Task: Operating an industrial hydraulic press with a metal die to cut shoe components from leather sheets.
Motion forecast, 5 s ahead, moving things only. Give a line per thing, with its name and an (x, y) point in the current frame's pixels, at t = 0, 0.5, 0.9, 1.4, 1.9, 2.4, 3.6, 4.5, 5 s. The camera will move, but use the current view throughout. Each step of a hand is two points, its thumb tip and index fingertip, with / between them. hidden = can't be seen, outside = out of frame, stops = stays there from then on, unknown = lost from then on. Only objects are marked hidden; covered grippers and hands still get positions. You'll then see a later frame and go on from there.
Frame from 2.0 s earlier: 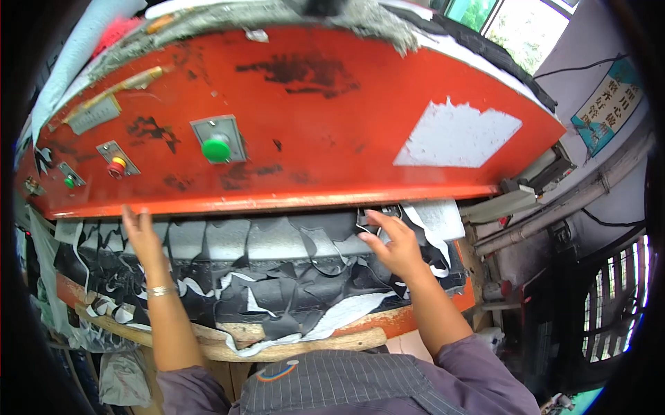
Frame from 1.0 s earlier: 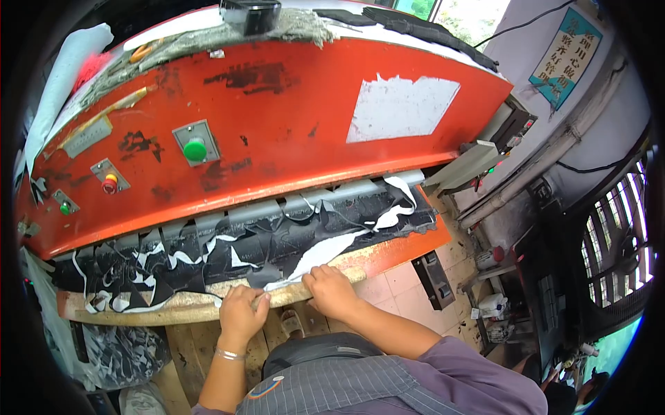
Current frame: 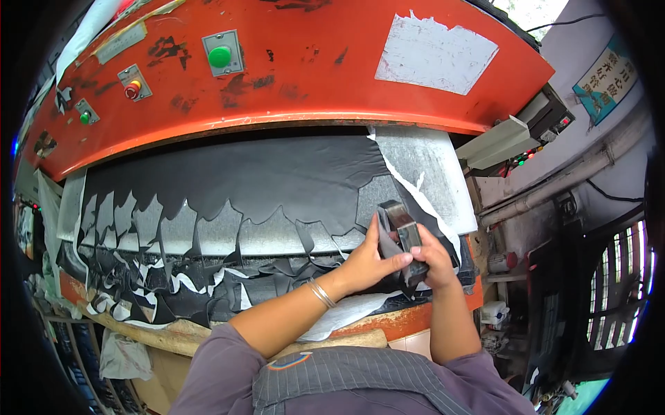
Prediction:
metal cutting die: (401, 241) (328, 188) (328, 192) (334, 193) (330, 191) (332, 191) hidden (342, 271) (362, 361)
sliding press table with white board and wooden handle: (265, 257) (265, 257) (265, 257) (265, 257) (265, 257) (265, 257) (234, 256) (262, 322) (262, 322)
cut leather piece with white backing: (389, 247) (338, 313) (344, 391) stops
left hand: (404, 256)/(376, 213) (321, 313)/(315, 299) (295, 224)/(280, 188) (300, 222)/(293, 183) (296, 220)/(285, 182) (305, 221)/(294, 184) (240, 342)/(238, 339) (318, 324)/(309, 291) (337, 365)/(329, 366)
right hand: (415, 251)/(398, 228) (324, 216)/(328, 197) (340, 223)/(360, 183) (346, 235)/(355, 210) (340, 238)/(363, 183) (345, 241)/(368, 185) (292, 362)/(293, 338) (326, 288)/(348, 254) (351, 352)/(351, 337)

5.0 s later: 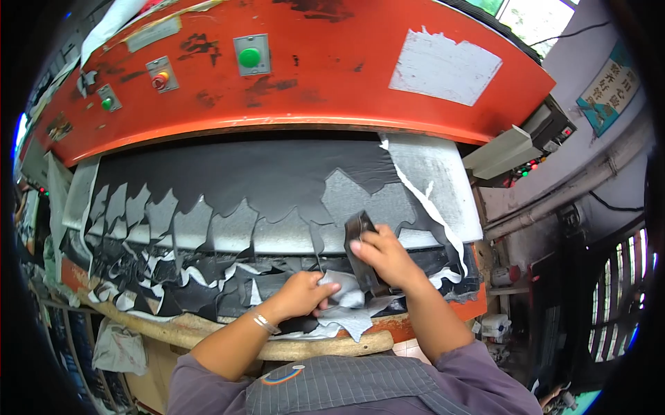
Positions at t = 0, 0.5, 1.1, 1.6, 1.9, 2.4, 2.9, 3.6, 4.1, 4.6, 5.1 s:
metal cutting die: (366, 252) (294, 177) (296, 177) (295, 176) (290, 192) hidden hidden (301, 186) (350, 194) (364, 168) (366, 169)
sliding press table with white board and wooden handle: (270, 257) (270, 257) (270, 257) (270, 257) (270, 257) (270, 257) (254, 248) (295, 259) stops
cut leather piece with white backing: (343, 289) (274, 286) stops
cut leather piece with white backing: hidden hidden hidden hidden hidden hidden hidden hidden (320, 264) (330, 290) (330, 290)
left hand: (339, 287)/(330, 295) (267, 250)/(243, 217) (285, 221)/(267, 185) (287, 222)/(266, 186) (186, 181)/(166, 168) (134, 248)/(138, 253) (259, 330)/(255, 326) (252, 193)/(260, 191) (290, 274)/(308, 272) (317, 214)/(316, 191) (330, 180)/(336, 155)
right hand: (354, 248)/(354, 247) (299, 172)/(315, 167) (322, 220)/(331, 191) (323, 221)/(328, 193) (303, 203)/(325, 166) (245, 276)/(266, 247) (297, 340)/(294, 328) (275, 210)/(294, 185) (344, 222)/(344, 188) (392, 188)/(375, 164) (387, 194)/(385, 177)

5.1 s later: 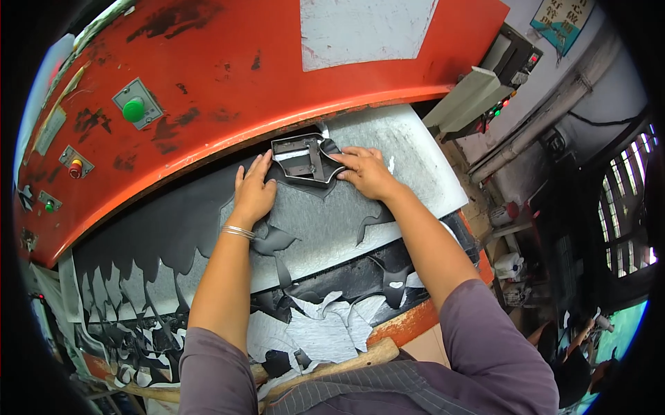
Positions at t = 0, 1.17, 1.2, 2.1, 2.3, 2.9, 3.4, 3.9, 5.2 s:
metal cutting die: (306, 158) hidden hidden hidden (316, 178) (317, 228) (317, 374) (213, 273) (206, 274)
sliding press table with white board and wooden handle: (275, 290) (275, 290) (275, 290) (238, 269) (246, 286) (238, 335) stops
left hand: (270, 184)/(267, 151) (100, 225)/(90, 220) (82, 232)/(73, 230) (270, 370)/(263, 367) (285, 390)/(277, 387) (323, 331)/(313, 307) (311, 369)/(288, 338) (230, 392)/(211, 368) (201, 311)/(169, 286)
right hand: (340, 177)/(332, 158) (274, 199)/(278, 170) (231, 208)/(235, 175) (321, 361)/(312, 348) (338, 381)/(326, 364) (323, 249)/(321, 215) (311, 382)/(304, 357) (186, 263)/(210, 237) (236, 301)/(242, 266)

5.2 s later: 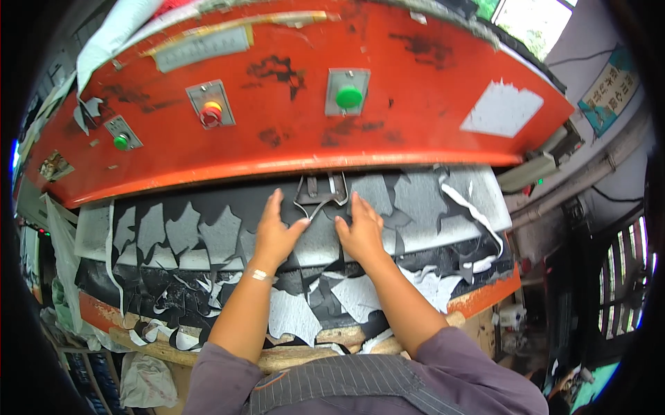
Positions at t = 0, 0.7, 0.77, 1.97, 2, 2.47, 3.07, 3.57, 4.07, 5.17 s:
metal cutting die: (321, 192) hidden hidden (330, 270) (326, 277) (360, 259) (282, 214) (274, 216) (276, 218) hidden
sliding press table with white board and wooden handle: (299, 270) (299, 270) (283, 278) (276, 303) stops
cut leather piece with white backing: hidden hidden hidden (320, 243) (323, 223) (337, 220) (379, 353) (359, 370) (359, 370) hidden
left hand: (303, 221)/(277, 192) (243, 317)/(241, 321) (271, 346)/(268, 345) (335, 304)/(302, 250) (336, 302)/(302, 246) (339, 232)/(313, 212) (364, 354)/(360, 345) (268, 259)/(237, 225) (268, 254)/(245, 228) (242, 277)/(239, 280)
right hand: (339, 220)/(356, 194) (321, 325)/(336, 302) (327, 358)/(335, 329) (318, 293)/(329, 246) (319, 301)/(325, 254) (346, 275)/(357, 230) (257, 239)/(277, 203) (306, 244)/(315, 217) (303, 258)/(309, 228) (267, 285)/(265, 267)

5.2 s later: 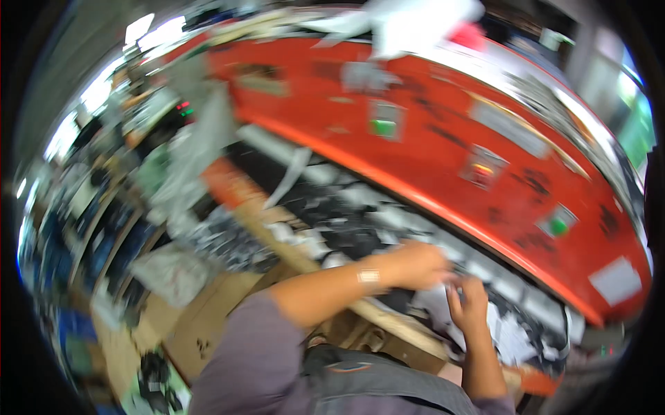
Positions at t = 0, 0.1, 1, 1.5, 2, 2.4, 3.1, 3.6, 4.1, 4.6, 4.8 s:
metal cutting die: hidden hidden (501, 134) (488, 169) (470, 113) (468, 113) (468, 110) (465, 122) (462, 133) (459, 143) (466, 159)
sliding press table with white board and wooden handle: (390, 233) (390, 233) (390, 233) (390, 233) (390, 233) (390, 233) (390, 233) (449, 148) (436, 157) (419, 185) (419, 185)
cut leather piece with white backing: hidden hidden hidden (486, 163) (448, 226) (462, 209) (462, 209) (462, 209) (462, 209) hidden hidden
left hand: (453, 272)/(444, 267) (506, 267)/(497, 259) (459, 146)/(460, 141) (477, 170)/(488, 164) (436, 212)/(453, 210) (449, 131)/(445, 105) (436, 62)/(433, 64) (412, 168)/(405, 169) (398, 199)/(395, 198) (441, 169)/(445, 136) (460, 166)/(464, 150)
right hand: (460, 286)/(469, 274) (429, 306)/(441, 290) (478, 141)/(501, 136) (479, 170)/(496, 165) (451, 120)/(469, 117) (470, 146)/(485, 136) (578, 133)/(596, 139) (433, 200)/(444, 183) (409, 220)/(417, 213) (451, 152)/(472, 144) (458, 165)/(474, 155)

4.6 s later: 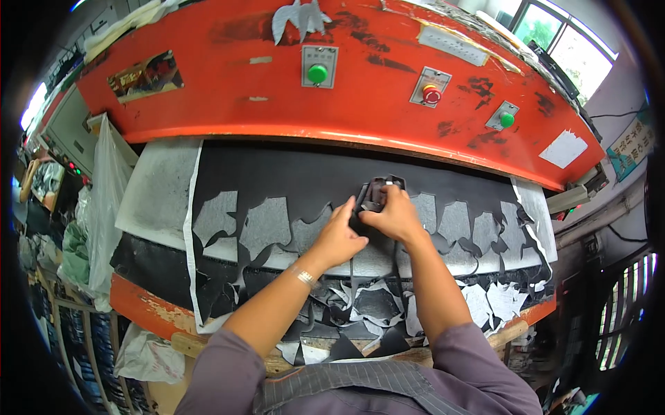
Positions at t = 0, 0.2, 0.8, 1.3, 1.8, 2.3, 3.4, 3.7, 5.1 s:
metal cutting die: (378, 201) (397, 218) (335, 172) (329, 170) (339, 168) hidden (343, 195) (360, 223) (295, 172)
cut leather piece with white backing: hidden (387, 207) (383, 312) (383, 312) (383, 312) (383, 312) (383, 312) (383, 312) hidden
cut leather piece with white backing: hidden hidden hidden hidden hidden hidden hidden (356, 231) (352, 338)
left hand: (364, 241)/(350, 198) (384, 225)/(379, 203) (326, 230)/(308, 200) (316, 205)/(300, 175) (312, 159)/(301, 142) (344, 154)/(324, 168) (324, 260)/(315, 228) (356, 241)/(352, 200) (272, 202)/(264, 169)
right hand: (367, 215)/(386, 191) (390, 230)/(399, 205) (315, 187)/(334, 164) (346, 208)/(361, 184) (452, 144)/(468, 134) (484, 146)/(497, 146) (324, 213)/(345, 186) (351, 232)/(366, 205) (314, 214)/(325, 188)

